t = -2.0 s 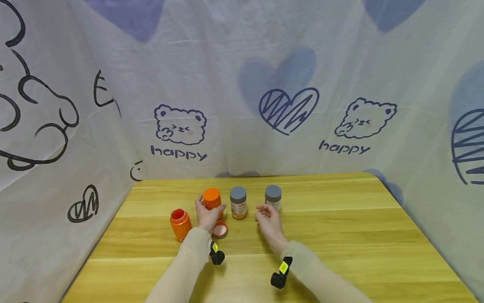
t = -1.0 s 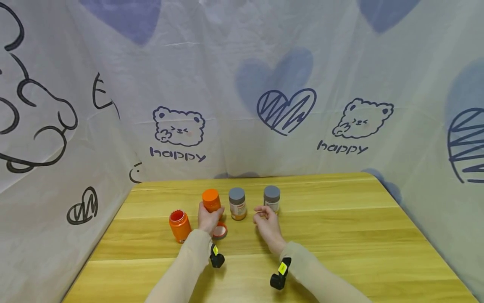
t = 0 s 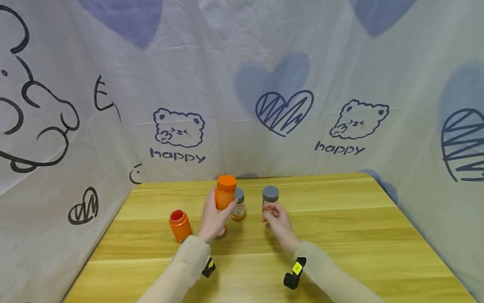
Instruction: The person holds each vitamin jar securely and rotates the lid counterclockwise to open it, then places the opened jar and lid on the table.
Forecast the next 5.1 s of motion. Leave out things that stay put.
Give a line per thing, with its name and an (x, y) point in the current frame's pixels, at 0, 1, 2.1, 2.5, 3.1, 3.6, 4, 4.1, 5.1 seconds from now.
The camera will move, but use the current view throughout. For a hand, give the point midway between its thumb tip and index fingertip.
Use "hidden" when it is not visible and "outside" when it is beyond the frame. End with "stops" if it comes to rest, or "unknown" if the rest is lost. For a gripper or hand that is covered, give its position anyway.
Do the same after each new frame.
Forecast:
orange vitamin jar with foil seal: (225, 196) (254, 238) stops
orange jar lid: (227, 183) (262, 229) stops
left hand: (231, 193) (253, 237) stops
right hand: (261, 207) (262, 214) (256, 221) (254, 220) (257, 222) stops

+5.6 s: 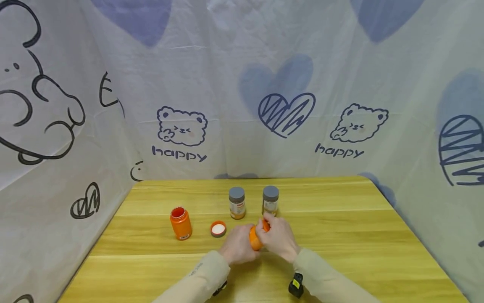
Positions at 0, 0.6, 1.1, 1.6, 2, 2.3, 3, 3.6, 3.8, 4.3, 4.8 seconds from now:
right hand: (259, 223) (259, 223) (260, 219) (262, 225) (261, 225) (261, 224) (260, 226) (259, 218) (264, 212) (261, 219) (261, 226)

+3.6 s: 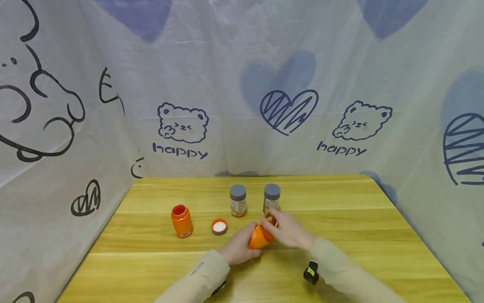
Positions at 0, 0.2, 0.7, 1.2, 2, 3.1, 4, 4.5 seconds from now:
right hand: (260, 217) (265, 210) (263, 217) (262, 224) (262, 226) (263, 231) (260, 227) (261, 225)

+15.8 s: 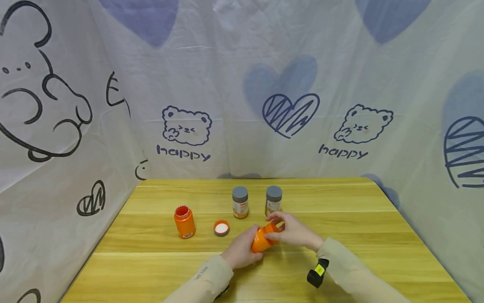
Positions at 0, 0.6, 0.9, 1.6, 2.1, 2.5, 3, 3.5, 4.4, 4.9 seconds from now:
orange vitamin jar with foil seal: (262, 241) (262, 240) (260, 238) (252, 234) (238, 231) (221, 233) (205, 240) (194, 245) (178, 248) (177, 249)
orange jar lid: (271, 232) (272, 232) (274, 227) (271, 225) (261, 226) (250, 231) (239, 236) (229, 241) (217, 248) (216, 253)
left hand: (261, 239) (261, 239) (260, 238) (256, 231) (244, 228) (228, 229) (212, 232) (202, 237) (186, 243) (186, 246)
right hand: (263, 224) (265, 228) (267, 225) (264, 222) (256, 222) (244, 225) (233, 229) (224, 233) (213, 241) (212, 245)

